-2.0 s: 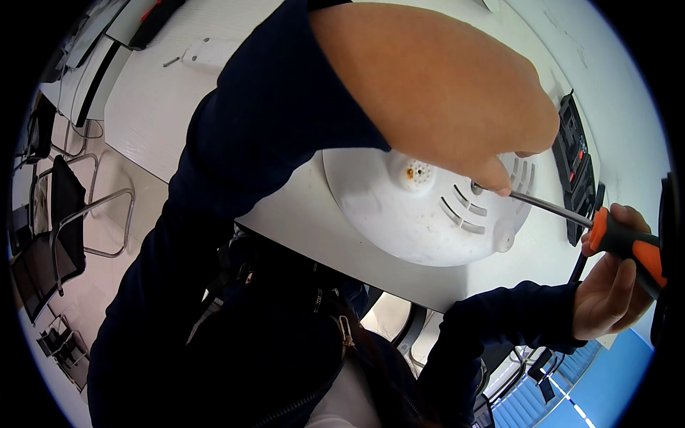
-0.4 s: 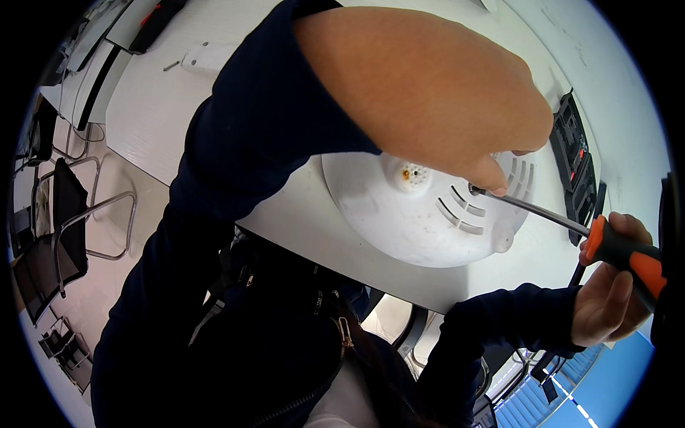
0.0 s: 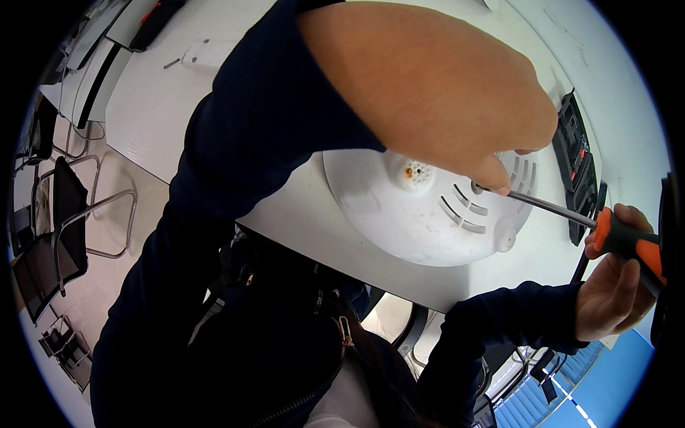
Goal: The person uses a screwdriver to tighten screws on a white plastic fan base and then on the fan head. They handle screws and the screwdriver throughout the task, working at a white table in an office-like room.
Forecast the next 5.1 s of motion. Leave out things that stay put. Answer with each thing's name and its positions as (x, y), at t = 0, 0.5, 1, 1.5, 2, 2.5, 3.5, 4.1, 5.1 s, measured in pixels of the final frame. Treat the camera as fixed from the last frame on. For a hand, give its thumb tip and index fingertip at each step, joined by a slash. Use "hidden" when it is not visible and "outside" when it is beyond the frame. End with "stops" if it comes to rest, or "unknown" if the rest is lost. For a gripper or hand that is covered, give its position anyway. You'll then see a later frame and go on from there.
orange and black screwdriver: (608, 231) (607, 221) (607, 221) (604, 230) (605, 232) (618, 231) (604, 224) hidden (625, 231)
left hand: (507, 186)/(489, 135) (512, 184)/(486, 135) (503, 179)/(476, 133) (484, 177)/(487, 141) (501, 169)/(505, 132) (613, 247)/(646, 213) (564, 159)/(624, 126) (563, 185)/(606, 157) (605, 240)/(643, 188)
right hand: (631, 265)/(635, 222) (631, 250)/(634, 209) (630, 251)/(633, 209) (625, 263)/(633, 220) (611, 249)/(650, 208) (622, 251)/(663, 216) (602, 222)/(653, 211) (598, 251)/(646, 237) (608, 242)/(657, 195)

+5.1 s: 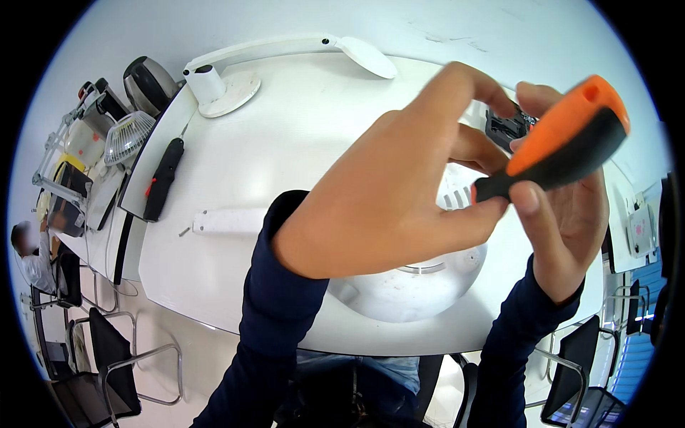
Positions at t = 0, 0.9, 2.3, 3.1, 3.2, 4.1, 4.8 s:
orange and black screwdriver: (519, 174) (505, 158) (419, 128) (464, 155) (460, 151) (393, 137) (364, 108)
left hand: (503, 200)/(504, 129) (473, 209)/(489, 116) (430, 166)/(407, 131) (458, 158)/(481, 31) (498, 135)/(471, 14) (427, 142)/outside (383, 119)/(362, 3)
right hand: (511, 197)/(534, 110) (512, 196)/(557, 107) (584, 344)/(582, 340) (523, 302)/(528, 299) (523, 302)/(527, 299) (514, 346)/(515, 341) (502, 349)/(510, 329)

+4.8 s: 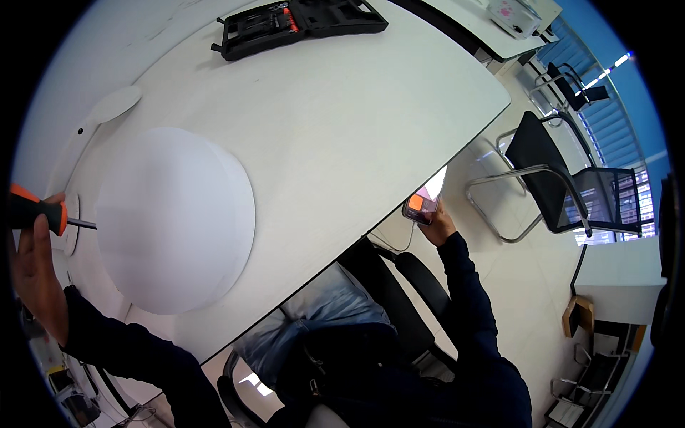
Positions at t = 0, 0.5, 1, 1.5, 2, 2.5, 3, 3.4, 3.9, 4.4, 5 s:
orange and black screwdriver: (45, 215) (47, 211) (49, 208) (57, 190) (66, 160) (58, 178) (62, 167) (52, 166) (55, 183) (39, 184) hidden
smartphone: (425, 197) (411, 207) (414, 213) hidden hidden hidden hidden hidden hidden hidden hidden
right hand: (429, 209)/(424, 184) (410, 220)/(412, 187) (438, 187)/(404, 184) (429, 154)/(414, 153) (354, 109)/(347, 113) (391, 118)/(384, 122) (407, 126)/(402, 130) (424, 140)/(421, 143) (449, 225)/(424, 202) unknown

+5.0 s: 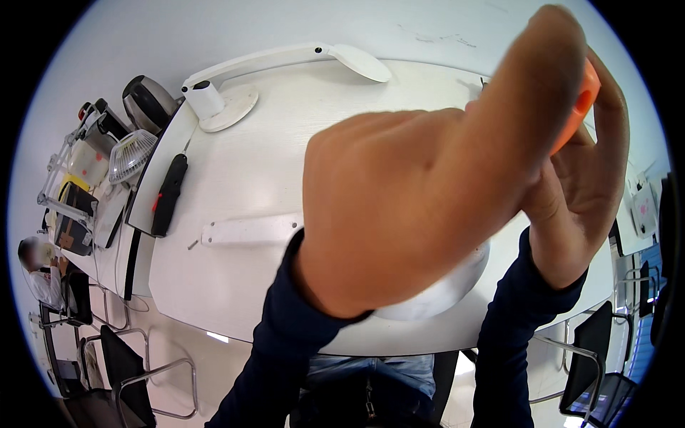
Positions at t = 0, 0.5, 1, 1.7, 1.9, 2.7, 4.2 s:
orange and black screwdriver: (567, 123) (493, 134) (486, 134) (501, 133) (500, 131) (566, 131) (497, 126)
left hand: (492, 176)/(531, 46) (484, 176)/(512, 41) (491, 179)/(518, 28) (497, 187)/(512, 41) (493, 176)/(520, 51) (512, 185)/(547, 96) (493, 175)/(494, 15)
right hand: (517, 156)/(568, 51) (538, 159)/(565, 52) (518, 163)/(558, 45) (508, 168)/(557, 42) (527, 171)/(561, 53) (517, 154)/(556, 73) (514, 153)/(529, 64)

